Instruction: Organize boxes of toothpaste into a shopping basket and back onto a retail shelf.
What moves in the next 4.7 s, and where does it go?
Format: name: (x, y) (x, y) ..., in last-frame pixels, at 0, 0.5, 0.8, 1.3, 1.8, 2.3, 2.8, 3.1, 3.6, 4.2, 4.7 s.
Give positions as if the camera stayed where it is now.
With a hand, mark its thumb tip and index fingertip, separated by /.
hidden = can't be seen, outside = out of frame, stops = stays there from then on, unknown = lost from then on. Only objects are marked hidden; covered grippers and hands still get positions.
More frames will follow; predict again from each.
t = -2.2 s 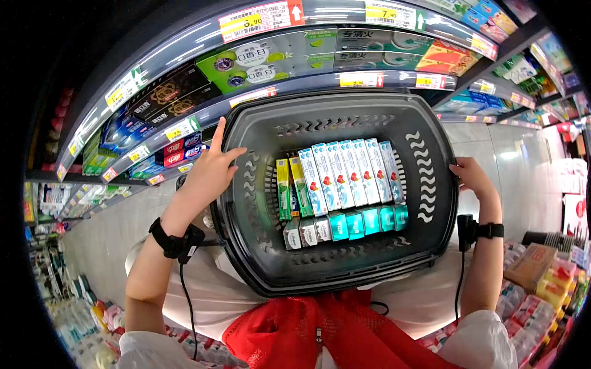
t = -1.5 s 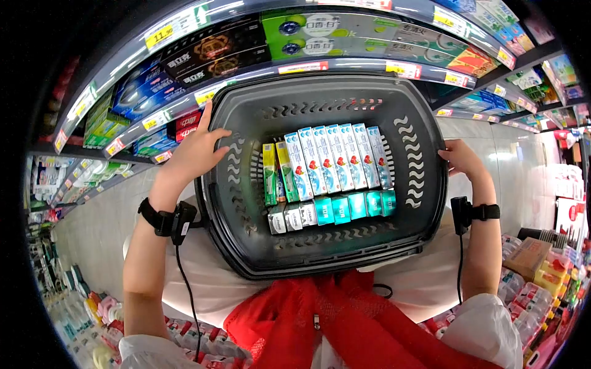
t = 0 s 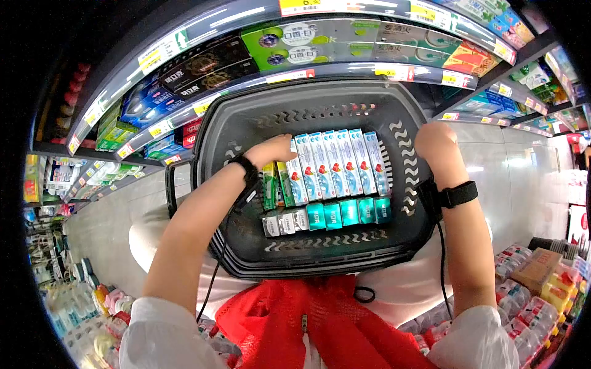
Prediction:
white LI-PARME toothpaste box: (295, 173) (289, 181) (298, 176) (299, 160) (297, 141) (280, 136) (281, 138) (284, 132) (282, 116) (276, 104) (269, 104)
left hand: (297, 154)/(291, 137) (294, 159)/(285, 145) (301, 162)/(299, 140) (284, 171)/(282, 136) (212, 112)/(251, 156) (198, 117)/(238, 156) (201, 123)/(236, 162) (205, 121)/(238, 157) (211, 125)/(231, 137) (213, 120)/(236, 133) (192, 115)/(229, 127)
right hand: (422, 142)/(424, 137) (380, 154)/(382, 154) (384, 155)/(383, 153) (354, 171)/(358, 149) (343, 123)/(344, 113) (351, 79)/(322, 98) (342, 83)/(318, 100) (351, 79)/(320, 99) (360, 74)/(324, 89) (355, 69)/(326, 71) (345, 72)/(325, 77)

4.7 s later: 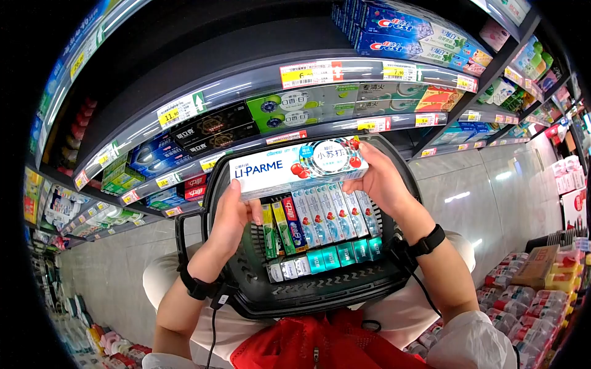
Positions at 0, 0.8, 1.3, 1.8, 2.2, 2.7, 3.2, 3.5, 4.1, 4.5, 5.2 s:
white LI-PARME toothpaste box: (299, 167) (297, 168) (302, 163) (302, 162) (300, 169) (311, 176) (301, 168) (308, 175) (306, 173) (312, 178) (311, 197)
left hand: (232, 174)/(263, 186) (238, 174)/(259, 181) (239, 175)/(261, 189) (240, 177)/(266, 190) (246, 178)/(262, 183) (271, 199)/(275, 187) (256, 184)/(264, 183) (273, 197)/(272, 183) (263, 190)/(272, 190) (270, 195)/(279, 191) (282, 219)/(282, 195)
right hand: (364, 142)/(344, 143) (362, 145)/(348, 138) (365, 142)/(347, 145) (362, 142)/(345, 149) (350, 156)/(344, 134) (334, 170)/(349, 138) (340, 172)/(344, 138) (330, 172)/(353, 143) (343, 166)/(350, 137) (341, 161)/(356, 135) (350, 153)/(344, 140)

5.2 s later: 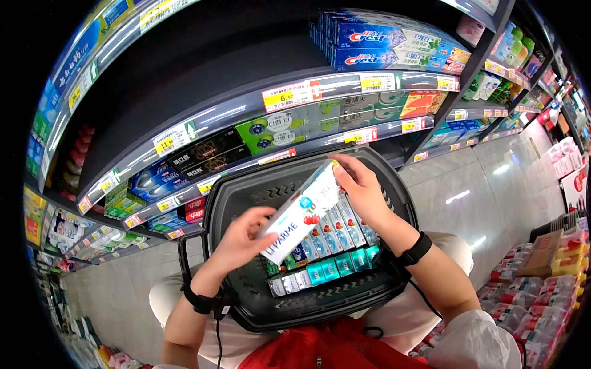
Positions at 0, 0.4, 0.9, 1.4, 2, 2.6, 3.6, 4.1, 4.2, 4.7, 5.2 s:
white LI-PARME toothpaste box: (301, 212) (240, 119) (260, 70) (275, 66) (275, 67) (275, 67) (264, 70) stops
white LI-PARME toothpaste box: (309, 249) (309, 249) (309, 249) (309, 249) (309, 249) (309, 249) (297, 235) (286, 218) (284, 217) (265, 203) (268, 182)
left hand: (277, 235)/(276, 212) (215, 164)/(208, 140) (230, 75)/(234, 56) (245, 69)/(252, 50) (242, 69)/(248, 49) (240, 71)/(246, 49) (286, 234)/(298, 223) (278, 224)/(270, 211) (274, 217)/(269, 208) (238, 200)/(248, 185) (224, 188)/(233, 176)
right hand: (336, 167)/(331, 155) (357, 153)/(342, 142) (363, 157)/(343, 147) (370, 154)/(341, 148) (356, 155)/(330, 152) (346, 158)/(323, 155) (448, 103)/(428, 94) (365, 124)/(349, 124) (330, 149)/(327, 151) (321, 166)/(312, 167) (355, 150)/(322, 158)

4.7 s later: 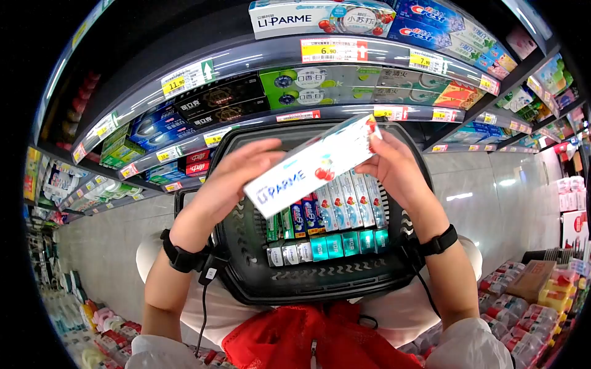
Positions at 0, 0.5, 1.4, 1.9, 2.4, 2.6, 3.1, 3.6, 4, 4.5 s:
white LI-PARME toothpaste box: (314, 166) (327, 141) (335, 153) (339, 155) (338, 157) (336, 157) (338, 158) (338, 156) (344, 156) (344, 159)
left hand: (269, 157)/(279, 141) (254, 139)/(264, 128) (238, 147)/(289, 166) (244, 143)/(285, 164) (237, 141)/(277, 153) (230, 142)/(279, 162) (232, 143)/(280, 169) (241, 165)/(264, 158) (248, 169)/(268, 160) (247, 159)/(281, 166)
right hand: (372, 135)/(357, 134) (412, 128)/(372, 126) (432, 132)/(359, 127) (442, 154)/(364, 130) (442, 147)/(363, 127) (438, 145)/(357, 131) (442, 149)/(364, 131) unknown

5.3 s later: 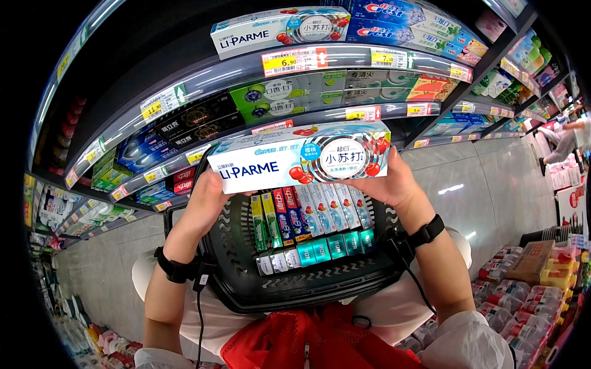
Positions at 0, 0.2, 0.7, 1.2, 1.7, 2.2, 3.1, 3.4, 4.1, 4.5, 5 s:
white LI-PARME toothpaste box: (300, 159) (297, 152) (186, 50) (241, 21) (274, 10) (301, 2) (299, 2) (299, 2) hidden hidden (275, 13)
white LI-PARME toothpaste box: (309, 210) (309, 210) (309, 210) (309, 210) (309, 210) (309, 210) (309, 210) (309, 210) (309, 210) (315, 206) (302, 193)
left hand: (212, 164)/(244, 159) (224, 167)/(233, 150) (138, 99)/(131, 84) (196, 33)/(199, 21) (244, 2)/(237, 1) (301, 30)/outside (308, 25)/(315, 1) (309, 26)/(316, 0) (308, 191)/(303, 196) (318, 196)/(319, 195) (277, 169)/(291, 166)
right hand: (392, 144)/(339, 131) (386, 135)/(343, 121) (373, 121)/(330, 117) (372, 136)/(329, 128) (368, 138)/(327, 130) (366, 143)/(326, 134) (336, 156)/(302, 151) (329, 157)/(299, 156) (476, 114)/(452, 100) (480, 107)/(460, 98) (406, 121)/(382, 119)

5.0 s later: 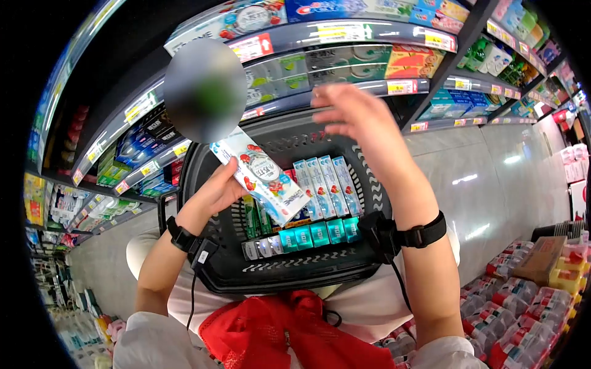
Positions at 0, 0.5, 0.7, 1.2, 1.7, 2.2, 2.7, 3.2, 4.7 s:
white LI-PARME toothpaste box: (260, 176) (214, 153) (259, 128) (253, 154) (209, 156) (227, 140) (225, 144) (227, 145) (227, 162)
left hand: (235, 154)/(255, 151) (185, 178)/(187, 142) (191, 170)/(198, 145) (226, 174)/(244, 175) (182, 154)/(196, 141) (182, 162)/(184, 138) (187, 166)/(181, 137) (184, 159)/(185, 139) (210, 183)/(197, 149)
right hand: (332, 87)/(319, 91) (274, 134)/(276, 128) (313, 108)/(311, 107) (267, 148)/(278, 123) (265, 164)/(272, 133) (295, 117)/(288, 117) (278, 137)/(280, 114) (293, 117)/(284, 116) (259, 166)/(261, 129)

